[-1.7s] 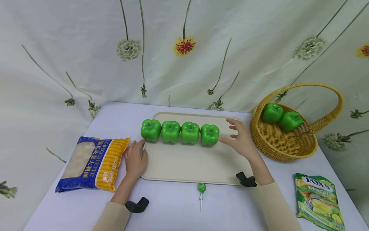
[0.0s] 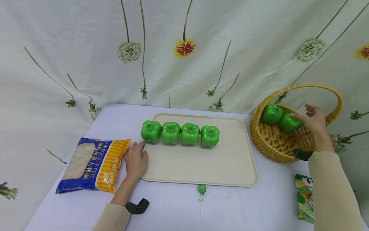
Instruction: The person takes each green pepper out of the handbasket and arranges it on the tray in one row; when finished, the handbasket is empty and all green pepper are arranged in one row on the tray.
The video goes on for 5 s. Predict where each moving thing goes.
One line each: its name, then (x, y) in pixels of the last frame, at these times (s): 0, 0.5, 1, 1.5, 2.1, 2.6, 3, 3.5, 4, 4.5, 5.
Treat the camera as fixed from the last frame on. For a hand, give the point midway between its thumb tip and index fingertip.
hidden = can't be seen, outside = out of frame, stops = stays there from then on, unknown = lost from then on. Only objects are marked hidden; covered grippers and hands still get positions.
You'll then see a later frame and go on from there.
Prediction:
green bell pepper: (291, 123) (291, 123) (291, 123) (291, 123) (301, 117) (307, 116) (288, 122) (247, 129) (233, 136) (231, 139) (229, 139)
right hand: (292, 107) (288, 113) (286, 117) (287, 118) (299, 110) (305, 110) (285, 119) (243, 126) (228, 133) (224, 136) (223, 137)

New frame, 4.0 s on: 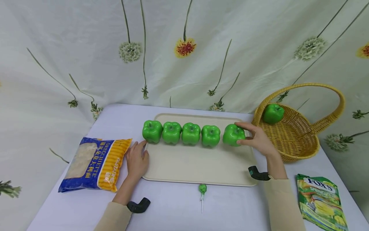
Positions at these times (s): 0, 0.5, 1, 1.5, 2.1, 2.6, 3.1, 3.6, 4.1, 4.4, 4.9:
right hand: (229, 133) (225, 136) (224, 137) (223, 136) (224, 131) (237, 123) (280, 102) (284, 94) (277, 101) (272, 107) (269, 110)

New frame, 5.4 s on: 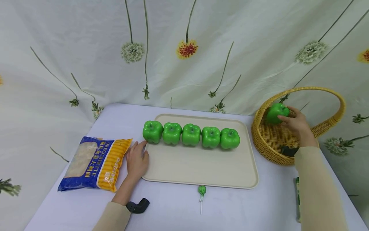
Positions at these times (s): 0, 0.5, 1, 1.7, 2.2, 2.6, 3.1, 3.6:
green bell pepper: (278, 114) (285, 111) (293, 119) (263, 134) (253, 138) (250, 139) (248, 140) (246, 141)
right hand: (275, 110) (284, 108) (293, 118) (261, 133) (250, 138) (248, 138) (245, 139) (245, 138)

